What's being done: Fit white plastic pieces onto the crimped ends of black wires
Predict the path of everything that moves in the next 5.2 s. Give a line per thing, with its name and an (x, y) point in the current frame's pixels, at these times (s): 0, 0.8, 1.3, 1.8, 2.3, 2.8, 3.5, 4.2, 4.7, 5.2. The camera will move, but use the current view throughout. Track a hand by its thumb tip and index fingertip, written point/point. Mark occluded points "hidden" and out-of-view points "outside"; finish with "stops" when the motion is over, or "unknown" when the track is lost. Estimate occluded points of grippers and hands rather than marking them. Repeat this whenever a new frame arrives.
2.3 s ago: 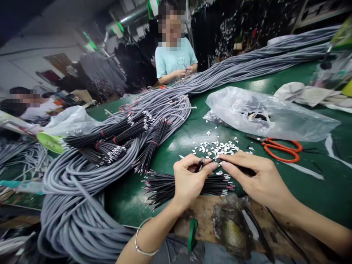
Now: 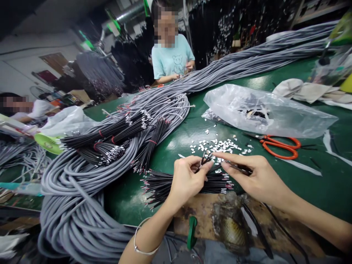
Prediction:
small handful of black wires: (201, 164) (201, 164) (196, 163) (202, 169) (202, 167) (199, 163) (197, 164) (195, 166) (195, 166) (202, 172)
left hand: (213, 161)/(207, 174) (214, 161)/(210, 177) (213, 158)/(212, 170) (225, 170)/(219, 177) (222, 167)/(218, 171) (214, 159)/(212, 165) (214, 161)/(211, 163) (215, 163)/(201, 172) (217, 163)/(210, 170) (223, 171)/(223, 173)
right hand: (226, 166)/(211, 155) (221, 162)/(214, 156) (222, 163)/(215, 160) (222, 163)/(226, 170) (228, 164)/(218, 159) (224, 166)/(226, 174) (228, 167)/(217, 153) (221, 163)/(213, 154) (223, 163)/(215, 159) (223, 163)/(225, 169)

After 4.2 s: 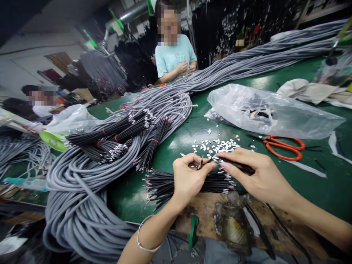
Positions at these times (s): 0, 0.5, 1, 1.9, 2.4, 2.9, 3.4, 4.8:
small dark thread snips: (238, 165) (240, 166) (242, 164) (236, 161) (236, 166) (239, 168) (240, 163) (228, 166)
small handful of black wires: (198, 165) (197, 165) (205, 171) (200, 160) (203, 163) (203, 171) (205, 170) (198, 164)
left hand: (218, 162)/(204, 172) (220, 163)/(213, 169) (226, 170)/(226, 173) (213, 158)/(211, 158) (217, 162)/(214, 163) (221, 169)/(221, 173) (221, 169)/(223, 173) (210, 168)/(209, 173)
right hand: (224, 163)/(216, 154) (226, 162)/(218, 159) (226, 163)/(228, 169) (224, 161)/(218, 147) (224, 162)/(214, 156) (230, 167)/(226, 170) (227, 163)/(224, 169) (225, 165)/(213, 161)

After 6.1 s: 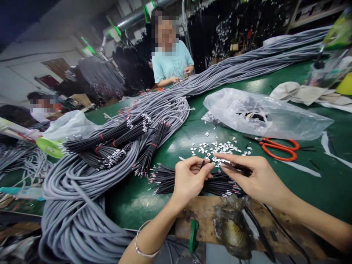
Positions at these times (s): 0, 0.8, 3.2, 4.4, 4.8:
small dark thread snips: (237, 169) (235, 170) (233, 153) (226, 163) (234, 162)
left hand: (215, 163)/(211, 167) (214, 166)/(207, 169) (220, 166)/(220, 169) (222, 165)/(213, 172) (217, 165)/(210, 169)
right hand: (226, 168)/(214, 157) (221, 166)/(212, 160) (220, 160)/(219, 160) (225, 165)/(212, 153) (222, 162)/(215, 155)

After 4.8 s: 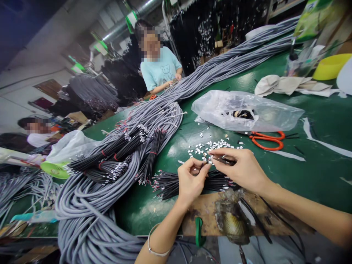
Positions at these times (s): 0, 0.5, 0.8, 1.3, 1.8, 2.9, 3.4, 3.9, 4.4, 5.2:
left hand: (211, 164)/(205, 169) (210, 165)/(205, 170) (212, 165)/(210, 166) (216, 166)/(213, 170) (221, 173)/(207, 176) (207, 160)/(206, 165) (209, 162)/(201, 168) (210, 163)/(210, 172) (218, 167)/(210, 172) (212, 167)/(210, 162)
right hand: (215, 161)/(208, 155) (213, 163)/(207, 164) (214, 161)/(212, 166) (215, 159)/(212, 164) (215, 162)/(220, 170) (214, 165)/(202, 155) (212, 160)/(205, 157) (211, 161)/(207, 155) (211, 157)/(217, 165) (216, 164)/(215, 160)

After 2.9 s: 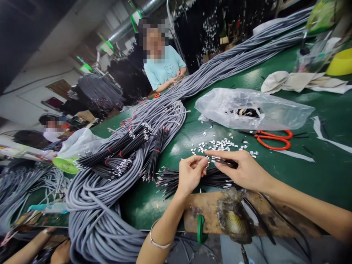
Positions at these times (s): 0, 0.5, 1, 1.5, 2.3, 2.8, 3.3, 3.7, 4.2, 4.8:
small dark thread snips: (225, 161) (225, 162) (227, 156) (227, 157) (228, 158) (241, 143) (234, 146) (234, 143) (231, 145) (229, 147)
thick loose bundle of black wires: (195, 179) (195, 179) (195, 179) (195, 179) (195, 179) (198, 181) (196, 180) (194, 173) (194, 172) (194, 170)
left hand: (210, 158)/(208, 163) (211, 161)/(204, 166) (213, 161)/(213, 170) (220, 165)/(213, 170) (214, 165)/(213, 161) (216, 196)/(217, 169) (215, 179)/(212, 170) (226, 187)/(222, 168) (221, 179)/(218, 171) (219, 179)/(219, 168)
right hand: (217, 163)/(205, 153) (215, 159)/(208, 155) (214, 159)/(210, 153) (214, 156)/(220, 163) (219, 162)/(218, 158) (228, 141)/(228, 145) (221, 147)/(222, 149) (225, 144)/(225, 145) (225, 146)/(223, 146) (226, 148)/(223, 148)

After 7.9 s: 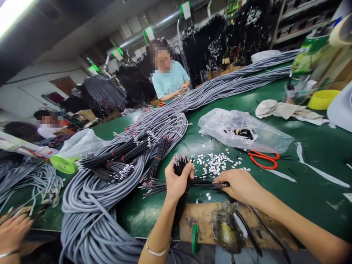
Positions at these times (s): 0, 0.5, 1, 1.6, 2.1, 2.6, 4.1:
small dark thread snips: (221, 184) (232, 172) (228, 175) (227, 177) (231, 174) (229, 178) (250, 164)
thick loose bundle of black wires: (180, 171) (203, 176) (200, 178) (195, 179) (193, 178) (200, 186) (198, 170)
left hand: (192, 161)/(189, 164) (215, 175)/(210, 180) (211, 176)/(211, 175) (208, 173)/(205, 174) (209, 176)/(207, 184) (215, 188)/(214, 192) (210, 171)/(211, 172)
right hand: (224, 181)/(215, 183) (220, 170)/(213, 168) (218, 173)/(211, 167) (217, 173)/(210, 167) (218, 174)/(213, 167) (216, 176)/(221, 183) (236, 161)/(229, 155)

